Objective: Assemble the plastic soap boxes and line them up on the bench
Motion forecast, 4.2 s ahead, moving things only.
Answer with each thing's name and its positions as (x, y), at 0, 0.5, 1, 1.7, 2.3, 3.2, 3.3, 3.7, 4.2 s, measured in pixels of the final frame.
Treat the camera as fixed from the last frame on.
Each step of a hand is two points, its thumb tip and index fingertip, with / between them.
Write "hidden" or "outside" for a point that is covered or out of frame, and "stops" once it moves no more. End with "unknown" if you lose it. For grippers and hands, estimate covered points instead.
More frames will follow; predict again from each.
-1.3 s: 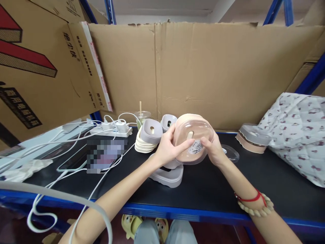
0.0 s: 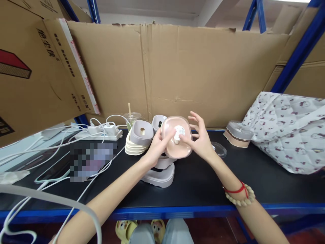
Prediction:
pink soap box base: (176, 138) (176, 134) (178, 134) (176, 132) (174, 130) (174, 134) stops
clear lid with sticker: (177, 136) (178, 132) (181, 124) (176, 127) (178, 131) (177, 137) (177, 137) (176, 133) (184, 128)
left hand: (175, 128)/(174, 124) (160, 121)/(175, 121) (163, 121)/(178, 123) (161, 122)/(173, 121) (177, 134)/(172, 122) (176, 133)/(168, 115) (176, 133)/(167, 115) (175, 130)/(163, 114) (154, 118)/(162, 114)
right hand: (178, 135)/(187, 113) (168, 152)/(182, 115) (175, 142)/(181, 119) (173, 146)/(175, 123) (180, 137)/(181, 118) (180, 141)/(181, 120) (180, 139)/(181, 120) (168, 153)/(185, 115) (173, 148)/(188, 112)

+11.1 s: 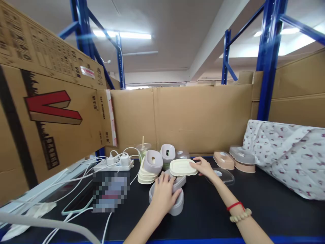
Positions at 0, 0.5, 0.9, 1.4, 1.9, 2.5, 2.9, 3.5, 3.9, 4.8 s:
grey soap box base: (176, 180) (183, 153) (187, 158) (183, 161) (182, 162) (185, 157) (179, 158) (185, 161) (183, 159) (198, 148)
cream drain tray: (183, 167) (205, 154) (188, 157) (184, 159) (182, 162) (185, 157) (180, 157) (184, 161) hidden hidden
clear lid with sticker: (222, 176) (222, 176) (222, 176) (222, 176) (222, 176) (206, 176) (207, 170) (186, 155) (183, 156) (197, 145)
left hand: (178, 189)/(178, 180) (182, 170)/(187, 162) (183, 171)/(189, 166) (178, 156)/(176, 155) (176, 155)/(174, 159) (178, 159)/(178, 152) (164, 148)/(173, 148) (173, 152)/(179, 151) (177, 158)/(176, 150) (173, 153)/(179, 152)
right hand: (188, 163)/(192, 161) (206, 150)/(207, 146) (198, 149)/(194, 148) (188, 156)/(189, 148) (189, 154)/(188, 152) (195, 182)/(205, 168) (205, 177)/(204, 161) (185, 167)/(185, 150) (191, 155)/(190, 144) (199, 154)/(206, 140)

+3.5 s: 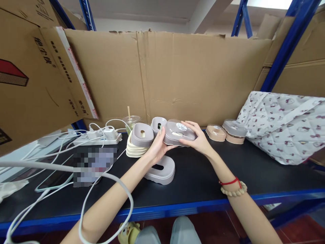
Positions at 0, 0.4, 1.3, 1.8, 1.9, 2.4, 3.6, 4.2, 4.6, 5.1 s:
grey soap box base: (179, 135) (177, 133) (195, 121) (222, 128) (221, 128) stops
clear lid with sticker: (181, 129) (178, 129) (195, 117) (222, 125) (221, 125) stops
grey soap box base: (142, 134) (142, 134) (142, 134) (142, 134) (142, 134) (144, 130) (166, 128) (172, 127) (171, 130) (165, 137)
cream drain tray: hidden hidden hidden hidden hidden hidden (130, 138) (140, 131) (157, 124) (165, 137)
left hand: (165, 126)/(172, 124) (170, 131)/(169, 123) (166, 126)/(172, 125) (172, 133)/(172, 128) (172, 133)/(172, 128) (156, 131)/(149, 122) (150, 125)/(149, 119) (135, 124)/(135, 119) (155, 126)/(154, 120) (164, 127)/(162, 130)
right hand: (178, 141)/(179, 124) (187, 129)/(185, 116) (195, 127)/(203, 112) (213, 129)/(232, 128) (213, 130)/(231, 128) (213, 131)/(229, 125) (166, 132)/(171, 127) (174, 127)/(176, 126) (173, 126)/(175, 125) (169, 128)/(167, 129)

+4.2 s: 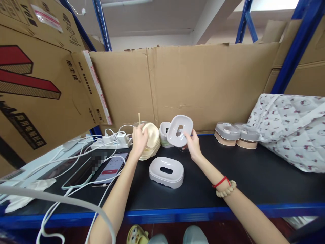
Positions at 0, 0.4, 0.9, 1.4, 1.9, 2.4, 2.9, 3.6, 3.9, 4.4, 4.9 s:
grey soap box base: (180, 131) (179, 134) (174, 141) (170, 135) (180, 140) (174, 137) (172, 133) (173, 136) (172, 135) (173, 132) (174, 131)
cream drain tray: (150, 135) (166, 129) (174, 140) (170, 133) (178, 139) (174, 135) hidden hidden hidden hidden hidden
clear lid with sticker: hidden hidden hidden hidden (191, 139) (174, 128) stops
left hand: (145, 129)/(145, 124) (163, 130)/(163, 125) (172, 131)/(170, 134) (166, 129)/(168, 129) (173, 129)/(179, 132) (169, 126)/(170, 125) (174, 131)/(165, 122) (169, 126)/(173, 126) (168, 128)/(166, 123) (167, 124)/(166, 124) (168, 126)/(165, 125)
right hand: (182, 131)/(183, 130) (181, 130)/(182, 129) (177, 132)/(175, 133) (179, 142)/(182, 132) (184, 140)/(181, 134) (179, 140)/(179, 128) (180, 130)/(178, 124) (174, 140)/(176, 128) (178, 133)/(179, 122) (179, 134)/(180, 123) (182, 134)/(182, 122)

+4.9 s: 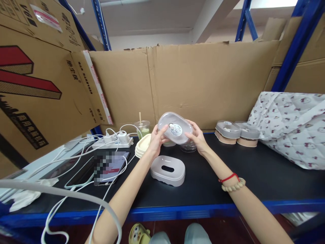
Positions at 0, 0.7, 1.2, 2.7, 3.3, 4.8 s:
grey soap box base: (175, 129) (202, 125) hidden (210, 137) stops
clear lid with sticker: (176, 128) (202, 122) hidden (210, 133) stops
grey soap box base: (169, 128) (169, 128) (169, 128) (184, 129) (186, 125) (174, 136)
cream drain tray: (144, 143) (144, 143) (144, 143) (144, 143) (158, 129) (174, 135)
left hand: (169, 125)/(166, 124) (175, 131)/(168, 124) (167, 143)/(172, 136) (172, 147)/(170, 132) (167, 134)/(150, 119) (169, 125)/(168, 125)
right hand: (183, 132)/(183, 121) (207, 123)/(207, 123) unknown

